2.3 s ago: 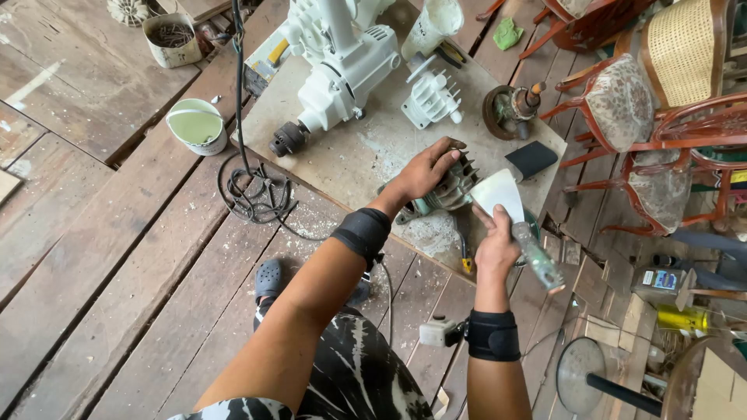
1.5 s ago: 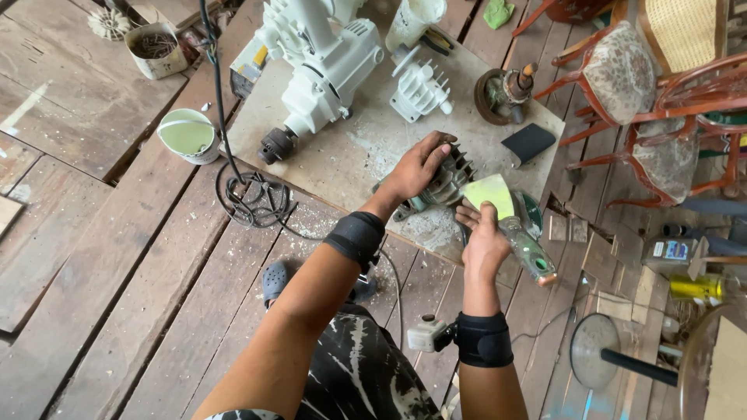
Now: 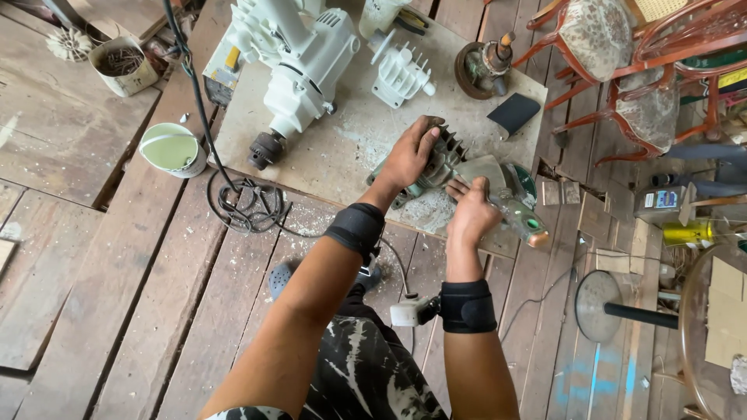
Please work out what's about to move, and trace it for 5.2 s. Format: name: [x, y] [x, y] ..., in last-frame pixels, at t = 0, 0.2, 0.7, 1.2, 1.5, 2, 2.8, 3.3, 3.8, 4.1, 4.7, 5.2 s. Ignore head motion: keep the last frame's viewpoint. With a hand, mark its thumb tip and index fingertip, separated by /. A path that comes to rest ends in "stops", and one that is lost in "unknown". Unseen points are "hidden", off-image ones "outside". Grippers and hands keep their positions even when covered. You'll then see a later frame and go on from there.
putty knife with green-gray handle: [505, 204] [503, 198] [513, 191] [506, 191] [510, 195] [514, 181] [506, 201] [498, 200] [538, 207] [536, 206] [500, 209] [492, 208]
green finned metal compressor pump: [428, 165] [428, 162] [432, 164] [431, 165] [432, 163] [432, 164] [433, 164] [426, 170] [439, 181] [445, 179] [448, 172] [445, 166]
left hand: [436, 130]/[440, 123] [432, 128]/[436, 121] [434, 128]/[438, 123] [433, 131]/[436, 125] [437, 130]/[441, 123] [435, 130]/[438, 123] [437, 132]/[441, 123] [434, 137]/[435, 127] [451, 149]/[450, 140] [442, 149]/[436, 138] [452, 167]/[433, 140] [470, 188]/[435, 140]
right hand: [477, 177]/[470, 180] [479, 175]/[472, 175] [481, 174]/[479, 176] [476, 172]/[465, 181] [489, 174]/[486, 173] [481, 167]/[478, 172] [481, 177]/[478, 173] [479, 178]/[495, 165] [521, 187]/[542, 171] [511, 188]/[536, 171] [478, 193]/[504, 187] [475, 191]/[487, 190]

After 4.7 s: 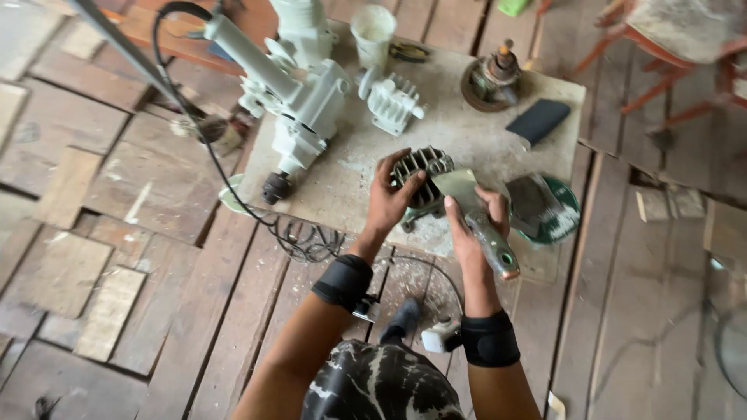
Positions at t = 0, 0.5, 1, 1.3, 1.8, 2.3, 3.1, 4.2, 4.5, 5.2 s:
putty knife with green-gray handle: [474, 216] [459, 215] [459, 213] [459, 214] [453, 215] [447, 217] [442, 219] [461, 217] [446, 218] [435, 219]
left hand: [422, 175]/[407, 151] [434, 195]/[407, 151] [435, 196]/[410, 155] [436, 196]/[415, 154] [427, 194]/[410, 155] [430, 193]/[413, 154] [428, 196]/[411, 157] [433, 201]/[415, 160] stops
right hand: [448, 200]/[476, 191] [440, 198]/[454, 196] [438, 198]/[454, 195] [438, 197]/[454, 195] [434, 201]/[449, 199] [432, 200]/[445, 201] [427, 200]/[438, 203] [441, 197]/[456, 203] [432, 204]/[443, 207] [420, 197]/[432, 201]

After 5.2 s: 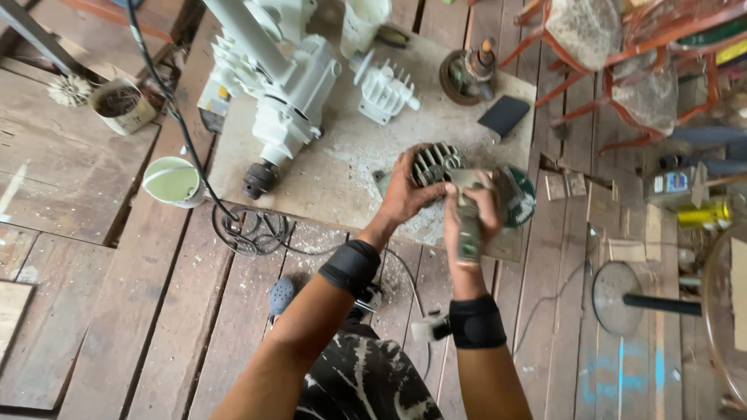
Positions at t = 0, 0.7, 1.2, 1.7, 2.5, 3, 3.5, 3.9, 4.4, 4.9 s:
putty knife with green-gray handle: [467, 208] [497, 202] [484, 209] [473, 209] [468, 205] [458, 215] [477, 220] [476, 219] [476, 223] [471, 232]
green finned metal compressor pump: [432, 168] [438, 172] [441, 170] [439, 169] [444, 171] [445, 178] [447, 179] [438, 186] stops
left hand: [452, 192]/[426, 146] [448, 188]/[432, 146] [451, 189]/[435, 143] [448, 188]/[433, 142] [452, 191]/[439, 143] [445, 210]/[441, 150] [450, 209]/[429, 157] [457, 215]/[425, 167] [451, 220]/[447, 149] [454, 197]/[453, 151]
right hand: [449, 186]/[465, 191] [475, 185]/[487, 189] [469, 190]/[478, 199] [460, 190]/[468, 195] [454, 187]/[466, 196] [450, 189]/[458, 197] [463, 198]/[473, 199] [460, 200]/[471, 201] [458, 202]/[469, 206] [461, 205]/[467, 208]

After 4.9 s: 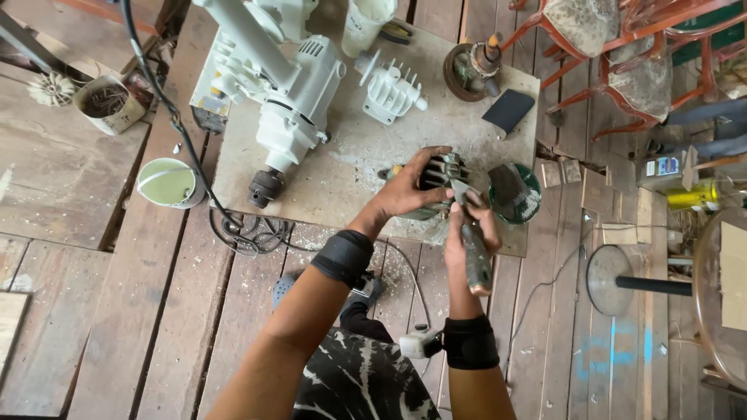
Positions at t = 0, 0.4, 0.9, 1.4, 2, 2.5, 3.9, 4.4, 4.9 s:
putty knife with green-gray handle: [469, 231] [479, 225] [484, 226] [494, 204] [481, 217] [490, 212] [449, 226] [446, 221] [464, 222]
left hand: [451, 197]/[449, 149] [455, 200]/[449, 152] [457, 198]/[448, 152] [457, 188]/[446, 148] [454, 190]/[444, 146] [454, 190]/[445, 149] [447, 195]/[438, 148] stops
right hand: [458, 204]/[464, 208] [464, 202]/[471, 208] [466, 204]/[475, 210] [468, 189]/[478, 190] [461, 197]/[471, 200] [465, 194]/[476, 199] [454, 220]/[453, 201] [430, 246]/[455, 211] [462, 235]/[465, 207]

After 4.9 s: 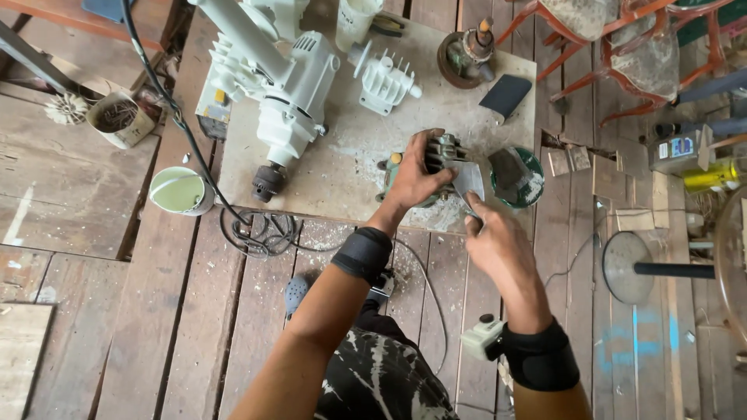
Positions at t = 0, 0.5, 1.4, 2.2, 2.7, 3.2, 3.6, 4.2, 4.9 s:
putty knife with green-gray handle: [473, 204] [474, 212] [482, 203] [492, 193] [487, 202] [488, 195] [489, 195] [490, 198] [480, 203]
left hand: [452, 173]/[439, 130] [455, 183]/[441, 129] [455, 184]/[438, 139] [459, 174]/[440, 138] [455, 170]/[438, 139] [455, 173]/[440, 138] [461, 179]/[438, 140] [467, 177]/[439, 140] [453, 180]/[430, 144]
right hand: [471, 218]/[472, 190] [469, 235]/[482, 204] [485, 223]/[492, 203] [502, 217]/[497, 187] [488, 220]/[489, 196] [490, 212]/[493, 189] [497, 224]/[492, 191] [491, 221]/[495, 200] [486, 219]/[482, 197]

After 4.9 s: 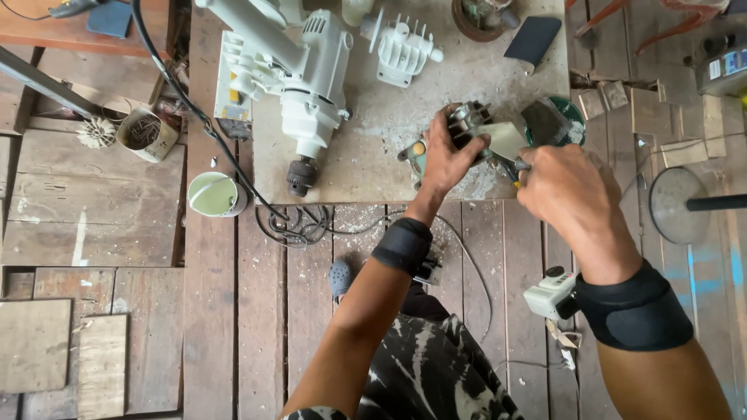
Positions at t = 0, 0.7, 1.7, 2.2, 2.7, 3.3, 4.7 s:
putty knife with green-gray handle: [521, 162] [517, 155] [518, 164] [535, 161] [549, 146] [516, 116] [491, 129]
green finned metal compressor pump: [462, 133] [457, 124] [451, 135] [458, 134] [443, 142] [442, 119] [438, 107]
left hand: [486, 141]/[456, 107] [484, 133]/[451, 102] [439, 113]/[444, 110] [474, 157]/[468, 90] [451, 126]/[438, 102] [456, 113]/[411, 84] [453, 118]/[401, 85]
right hand: [529, 179]/[522, 156] [524, 174]/[521, 149] [518, 184]/[523, 154] [537, 189]/[547, 150] [552, 169]/[564, 138] [529, 150]/[529, 122] [511, 142]/[501, 125]

